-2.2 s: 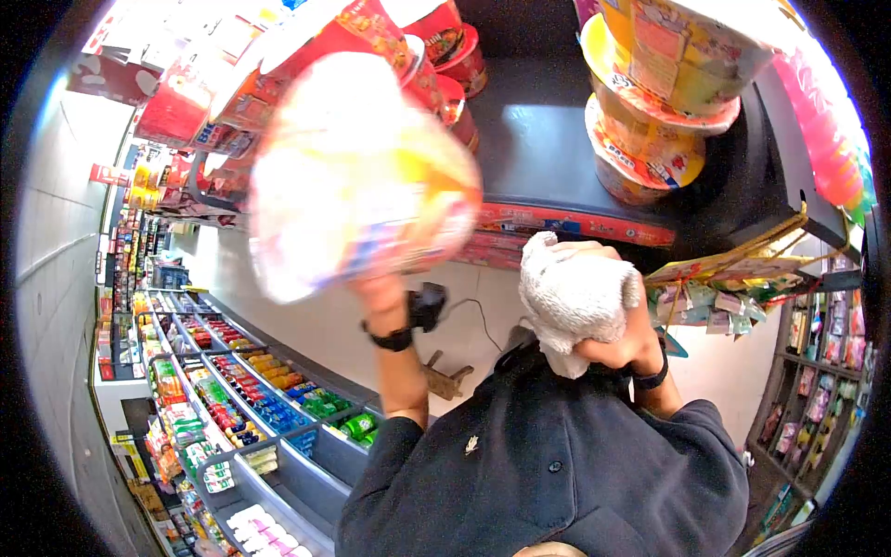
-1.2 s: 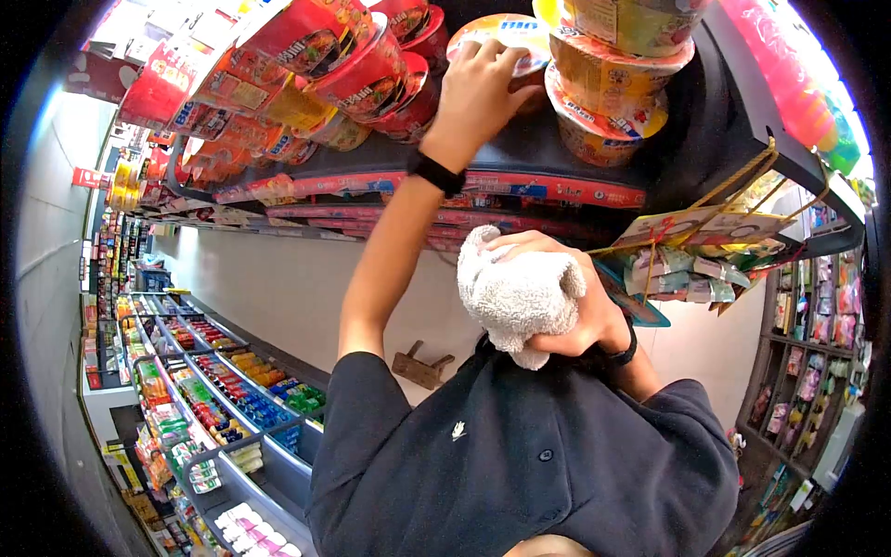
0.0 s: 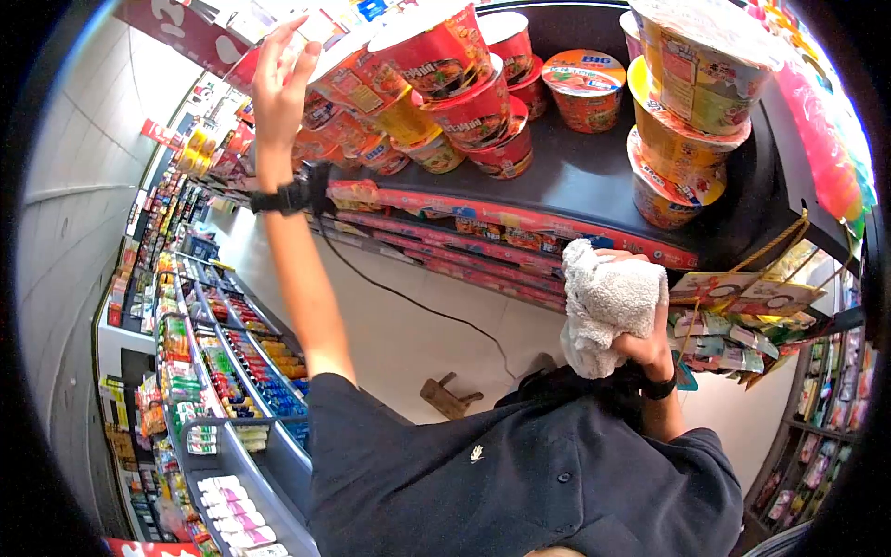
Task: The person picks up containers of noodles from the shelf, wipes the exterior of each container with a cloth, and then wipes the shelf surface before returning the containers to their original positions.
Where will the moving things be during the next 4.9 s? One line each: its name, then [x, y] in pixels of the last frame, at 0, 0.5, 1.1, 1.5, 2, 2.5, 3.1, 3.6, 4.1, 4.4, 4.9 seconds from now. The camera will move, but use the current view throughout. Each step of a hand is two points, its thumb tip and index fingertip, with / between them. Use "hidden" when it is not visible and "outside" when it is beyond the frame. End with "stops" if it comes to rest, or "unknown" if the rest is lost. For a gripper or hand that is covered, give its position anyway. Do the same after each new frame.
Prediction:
grey cleaning cloth: [607, 304] [597, 314] [595, 308] [593, 318] [607, 286] [575, 265] [572, 183] [579, 210] [552, 229] [449, 230] [411, 231]
orange noodle cup: [359, 77] [361, 75] [336, 140] [547, 180] [562, 184] [567, 147] [591, 59] [590, 54] [568, 57] stops
left hand: [319, 43]/[309, 18] [341, 69]/[331, 60] [297, 169]/[284, 161] [526, 203]/[511, 183] [578, 226]/[550, 177] [571, 177]/[569, 135] [581, 69]/[584, 39] [587, 64]/[583, 28] [432, 233]/[428, 218] [370, 227]/[363, 215] [402, 173]/[376, 158]
right hand: [607, 335]/[610, 264] [597, 349]/[595, 280] [598, 341]/[592, 272] [606, 351]/[590, 283] [608, 280]/[598, 249] [577, 269]/[578, 209] [576, 156]/[572, 128] [583, 193]/[580, 168] [572, 234]/[562, 188] [462, 238]/[458, 189] [408, 227]/[427, 169]

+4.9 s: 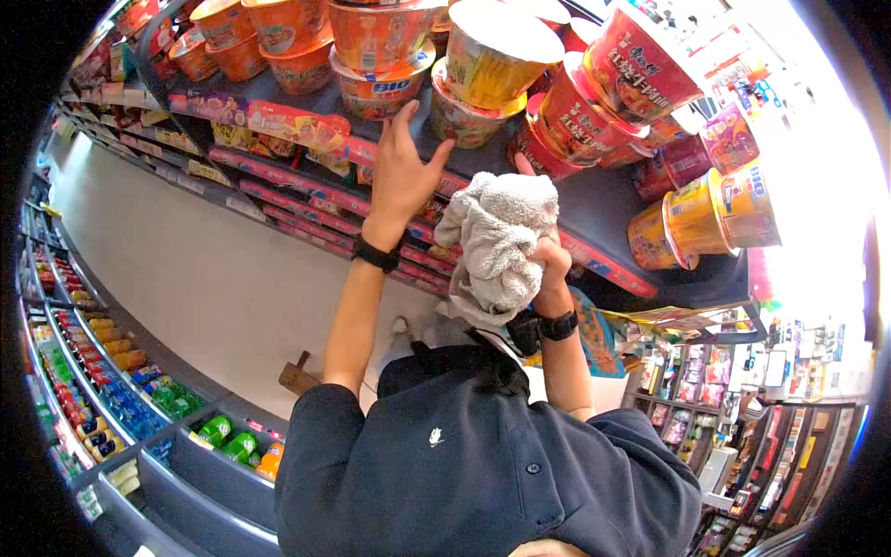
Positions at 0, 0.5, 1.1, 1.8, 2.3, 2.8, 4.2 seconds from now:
grey cleaning cloth: [498, 240] [486, 204] [470, 208] [483, 248] [501, 276] [504, 281] [484, 209]
yellow noodle cup with pale lid: [497, 53] [499, 57] [495, 65] [484, 74] [477, 75] [488, 69] [498, 47]
left hand: [450, 138]/[412, 99] [466, 136]/[423, 87] [451, 131]/[426, 95] [488, 133]/[429, 94] [492, 137]/[434, 93] [487, 139]/[436, 94] [521, 90]/[470, 21]
right hand: [538, 247]/[520, 160] [509, 203]/[497, 161] [494, 195]/[496, 124] [504, 246]/[505, 176] [521, 277]/[524, 210] [525, 286]/[524, 217] [499, 206]/[513, 143]

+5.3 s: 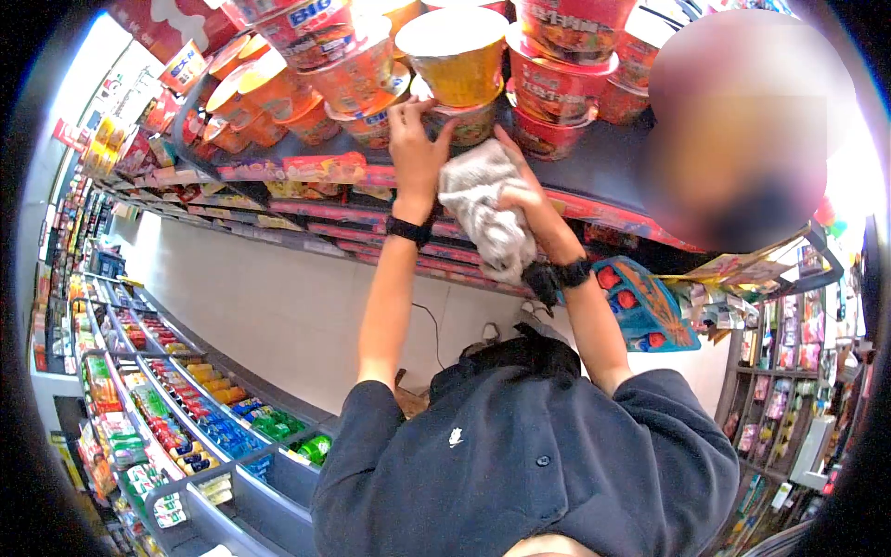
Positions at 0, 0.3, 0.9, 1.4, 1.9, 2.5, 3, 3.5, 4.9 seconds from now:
grey cleaning cloth: [487, 206] [543, 245] [568, 280] [655, 292] [675, 247] [677, 270] [635, 257] [618, 266] [806, 374]
red noodle cup: outside outside outside [547, 150] [640, 150] stops
red noodle cup: [309, 28] [309, 28] [309, 28] [309, 28] [309, 28] [309, 28] [322, 12] [290, 68] [665, 152]
left hand: [448, 119]/[427, 99] [335, 56]/[272, 42] outside [567, 219]/[509, 151] [644, 195]/[608, 136] [558, 102]/[513, 53] [354, 11]/[266, 10] [299, 119]/[283, 94] [689, 153]/[637, 104]
right hand: [500, 197]/[503, 130] [561, 246]/[555, 166] [592, 285]/[587, 200] [689, 309]/[681, 216] [692, 265]/[687, 186] [691, 274]/[671, 196] [655, 269]/[630, 180] [645, 280]/[634, 197] [814, 392]/[816, 325]

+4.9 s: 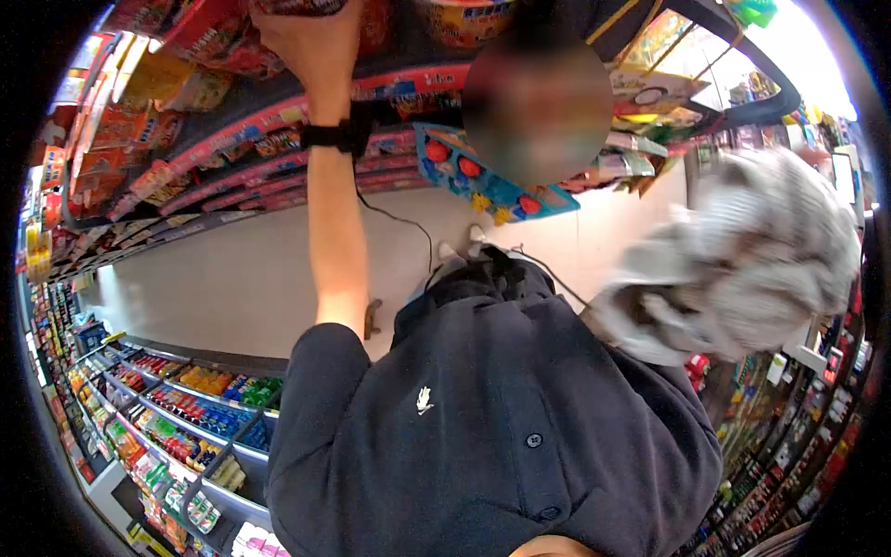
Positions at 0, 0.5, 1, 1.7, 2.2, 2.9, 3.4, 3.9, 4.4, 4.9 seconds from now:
grey cleaning cloth: [738, 258] [755, 314] [664, 182] [649, 176] [610, 124] [451, 266] [453, 359] [408, 331] [401, 292] [470, 290]
red noodle cup: [303, 7] outside outside outside hidden hidden hidden hidden hidden hidden
yellow BIG noodle cup: hidden hidden hidden hidden [459, 220] [366, 318] [393, 341] [397, 397] [427, 395] [420, 354]
left hand: outside [376, 63]/[310, 43] outside unknown
right hand: [761, 298]/[747, 164] [763, 348]/[773, 287] [700, 190]/[676, 147] [690, 155]/[638, 136] [674, 139]/[611, 112] [483, 300]/[435, 269] [493, 404]/[424, 336] [429, 369]/[390, 333] [436, 335]/[402, 307] [502, 373]/[443, 288]

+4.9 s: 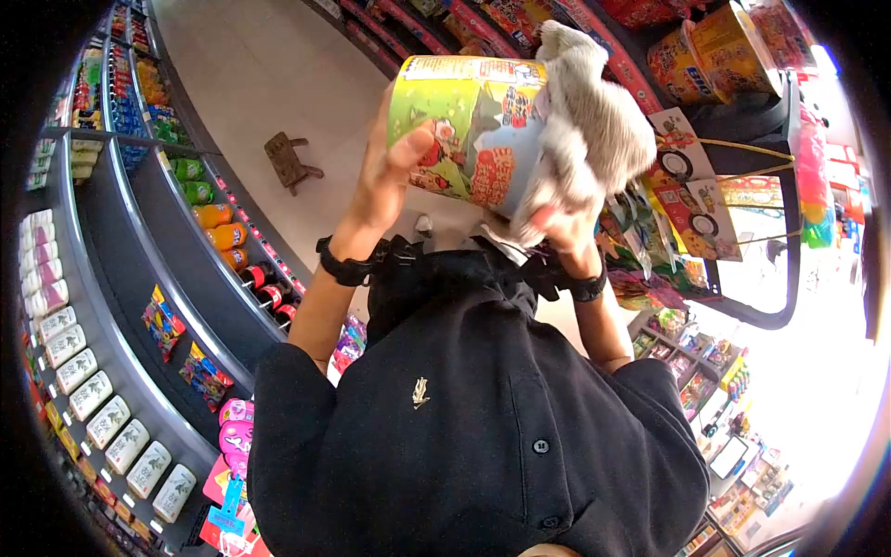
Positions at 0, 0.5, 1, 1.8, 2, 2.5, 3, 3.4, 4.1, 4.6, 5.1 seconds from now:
grey cleaning cloth: [590, 128] [608, 86] [584, 82] [560, 82] [535, 115] [596, 102] [605, 149] [655, 147] [564, 114] [516, 129] [466, 131]
yellow BIG noodle cup: [468, 132] [486, 145] [453, 120] [454, 97] [440, 110] [481, 148] [460, 146] [507, 152] [465, 163] [446, 163] [377, 141]
left hand: [425, 126]/[430, 79] [465, 207]/[406, 34] [395, 168]/[401, 74] [359, 85]/[399, 63] [451, 143]/[411, 62] [363, 163]/[431, 109] [380, 211]/[420, 114] [390, 154]/[411, 91] [353, 188]/[404, 134] [388, 145]/[446, 112] [368, 145]/[416, 106]
right hand: [520, 220]/[545, 120] [585, 145]/[568, 107] [564, 114]/[557, 78] [533, 91]/[530, 60] [483, 161]/[550, 69] [581, 138]/[562, 106] [564, 208]/[572, 142] [595, 209]/[595, 165] [552, 135]/[518, 119] [533, 183]/[550, 75] [476, 198]/[473, 84]

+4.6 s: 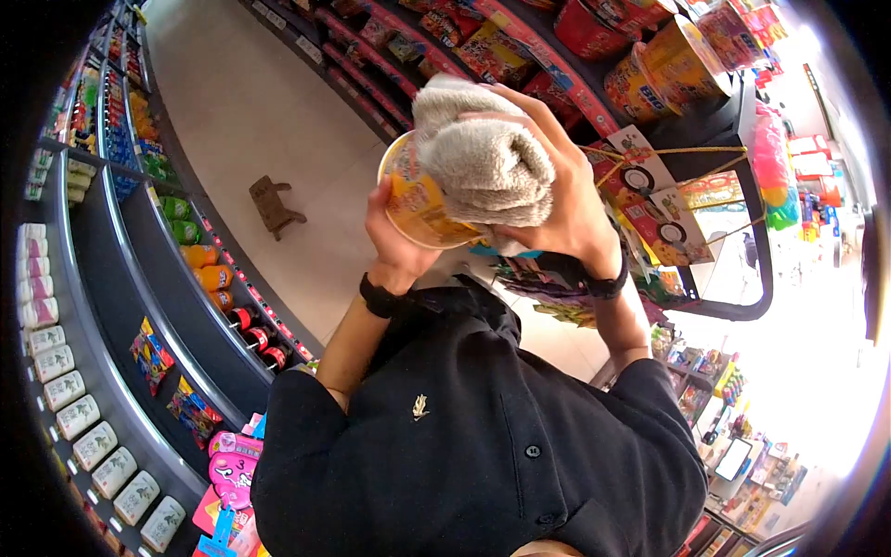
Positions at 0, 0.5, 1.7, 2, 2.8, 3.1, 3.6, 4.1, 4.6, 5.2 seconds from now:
grey cleaning cloth: [482, 150] [440, 156] [619, 184] [630, 184] [638, 194] [635, 195] [647, 209] [659, 205] [605, 157] [555, 146]
yellow BIG noodle cup: [425, 195] [361, 177] hidden outside outside outside outside outside hidden hidden
yellow BIG noodle cup: [685, 61] [685, 61] [685, 61] [685, 61] [685, 61] [685, 61] [686, 61] [607, 91] [496, 103] [464, 122]
left hand: [373, 176]/[423, 147] [355, 177]/[397, 143] unknown
right hand: [499, 196]/[507, 103] [452, 214]/[445, 115] [612, 191]/[616, 167] [624, 193]/[627, 169] [633, 206]/[633, 176] [630, 209]/[628, 180] [641, 217]/[642, 189] [668, 202]/[664, 179] [558, 188]/[601, 128] [544, 142]/[545, 120]

